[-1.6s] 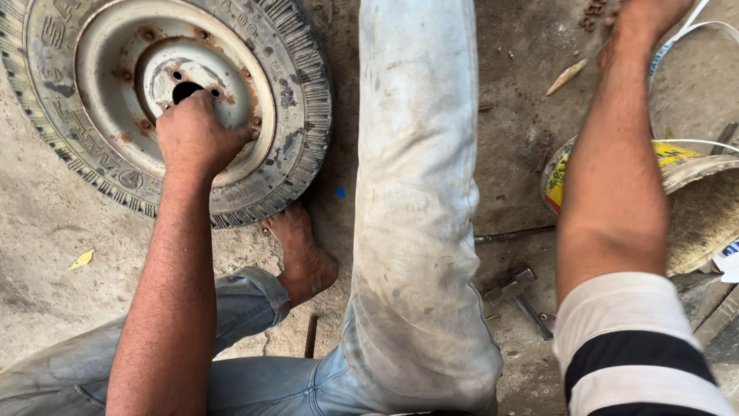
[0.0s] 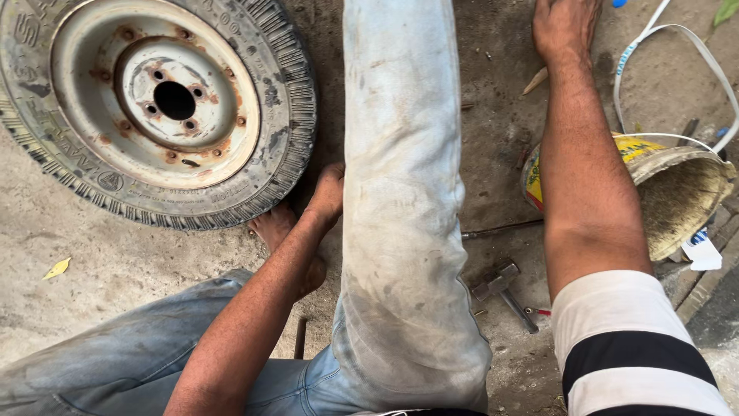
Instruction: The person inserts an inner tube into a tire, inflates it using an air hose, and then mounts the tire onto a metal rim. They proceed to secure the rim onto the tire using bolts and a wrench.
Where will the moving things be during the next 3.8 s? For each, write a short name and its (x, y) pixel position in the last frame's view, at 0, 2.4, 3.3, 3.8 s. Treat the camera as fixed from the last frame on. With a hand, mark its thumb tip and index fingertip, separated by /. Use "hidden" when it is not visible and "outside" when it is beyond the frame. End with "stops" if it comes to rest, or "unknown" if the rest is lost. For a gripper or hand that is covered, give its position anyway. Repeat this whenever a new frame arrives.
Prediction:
handful of rusty bolts, nuts and washers: hidden hidden (537, 304) (231, 326)
left hand: (367, 171)/(367, 176) (371, 178)/(362, 175) (313, 245)/(323, 246) (230, 271)/(240, 245)
right hand: (544, 3)/outside outside (609, 217)/(565, 271) (226, 335)/(216, 315)

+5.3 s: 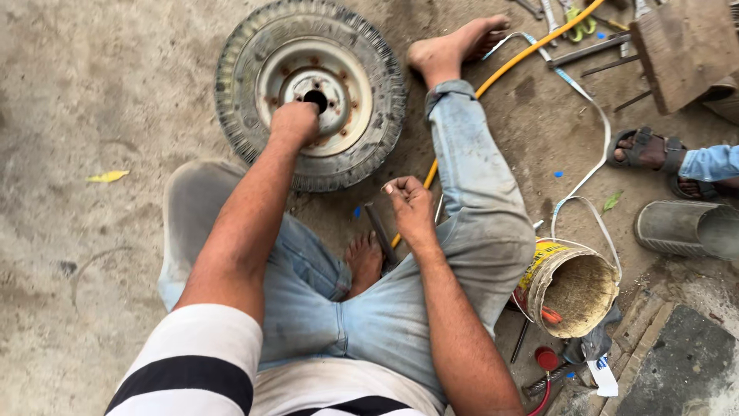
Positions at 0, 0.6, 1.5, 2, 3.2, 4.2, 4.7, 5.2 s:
small tire on rusty metal rim: (312, 96) (314, 118) (298, 100) stops
handful of rusty bolts, nuts and washers: (389, 190) (385, 185) (325, 129) (292, 99) (295, 113) hidden hidden hidden
left hand: (310, 120)/(314, 118) (298, 77)/(298, 85) (288, 37)/(283, 52) (276, 37)/(277, 49) (276, 41)/(277, 59) (272, 45)/(275, 57) (273, 45)/(275, 59) (275, 45)/(276, 63)
right hand: (389, 186)/(390, 188) (385, 183)/(386, 185) (275, 113)/(276, 106) (293, 94)/(288, 92) (277, 116)/(280, 109) (267, 124)/(265, 112) stops

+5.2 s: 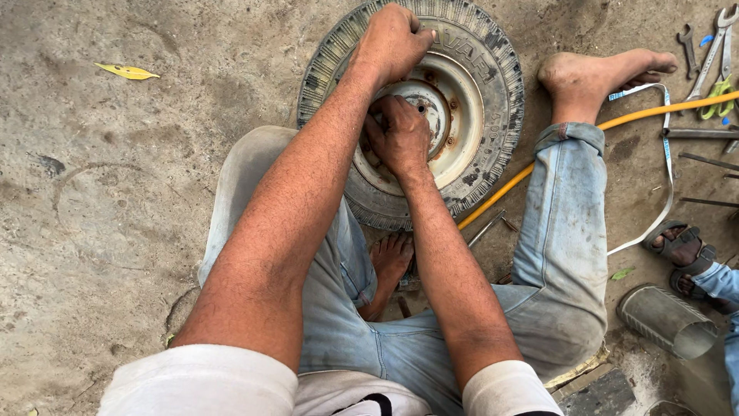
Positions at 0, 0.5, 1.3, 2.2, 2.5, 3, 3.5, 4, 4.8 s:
handful of rusty bolts, nuts and washers: hidden hidden (425, 59) (422, 107) (411, 103) (413, 96) hidden hidden hidden
left hand: (431, 33)/(416, 51) (436, 25)/(420, 49) (430, 1)/(423, 35) outside/(412, 53) (432, 1)/(412, 53) (431, 2)/(411, 53) (431, 7)/(411, 55) (429, 7)/(406, 58) (428, 6)/(406, 61)
right hand: (368, 119)/(376, 108) (369, 113)/(377, 107) (422, 59)/(422, 59) (427, 103)/(430, 86) (422, 96)/(417, 83) (414, 94)/(418, 82) (399, 87)/(404, 85) (383, 87)/(398, 83) (394, 89)/(405, 90)

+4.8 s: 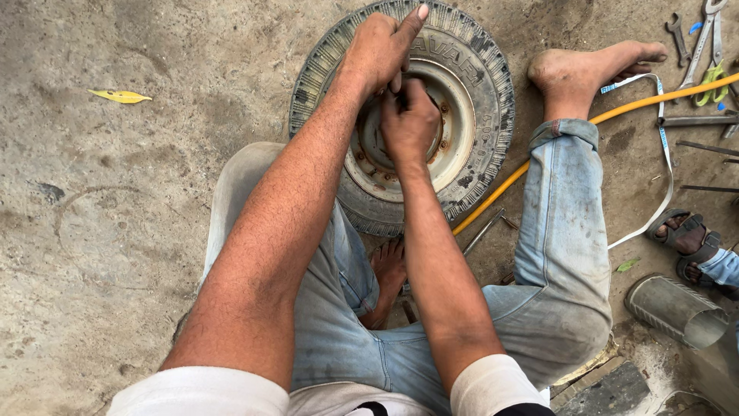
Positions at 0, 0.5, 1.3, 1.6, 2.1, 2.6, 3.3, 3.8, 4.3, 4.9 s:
small tire on rusty metal rim: (402, 120) (399, 124) (398, 110) (400, 111) (407, 105) (422, 107) (445, 105) stops
handful of rusty bolts, nuts and washers: hidden hidden hidden hidden (452, 123) (463, 140) (478, 141) stops
left hand: (419, 12)/(401, 66) (408, 10)/(402, 36) (417, 15)/(408, 39) (415, 19)/(407, 45) (410, 21)/(403, 49) (441, 118)/(444, 106) (442, 123)/(439, 120) (440, 119)/(441, 118) (439, 131)/(445, 119) (462, 174)/(468, 167)
right hand: (390, 94)/(401, 94) (396, 76)/(400, 81) (380, 116)/(380, 113) (357, 129)/(363, 124) (450, 120)/(451, 123) (468, 136)/(467, 138) (485, 134)/(475, 144) (488, 138)/(476, 150) (488, 135)/(476, 148) (488, 146)/(457, 150)

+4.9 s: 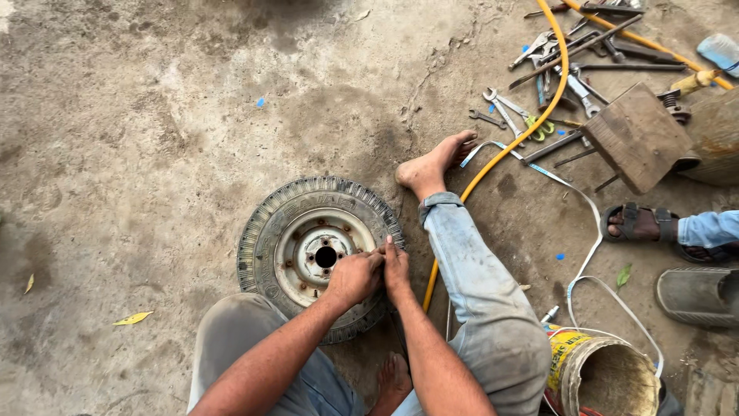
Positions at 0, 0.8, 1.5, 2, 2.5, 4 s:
left hand: (377, 270)/(379, 262) (344, 237)/(346, 234) (349, 239)/(344, 240) (345, 242)/(343, 238) (347, 242)/(345, 236) (332, 250)/(342, 252)
right hand: (391, 239)/(377, 255) (370, 235)/(370, 249) stops

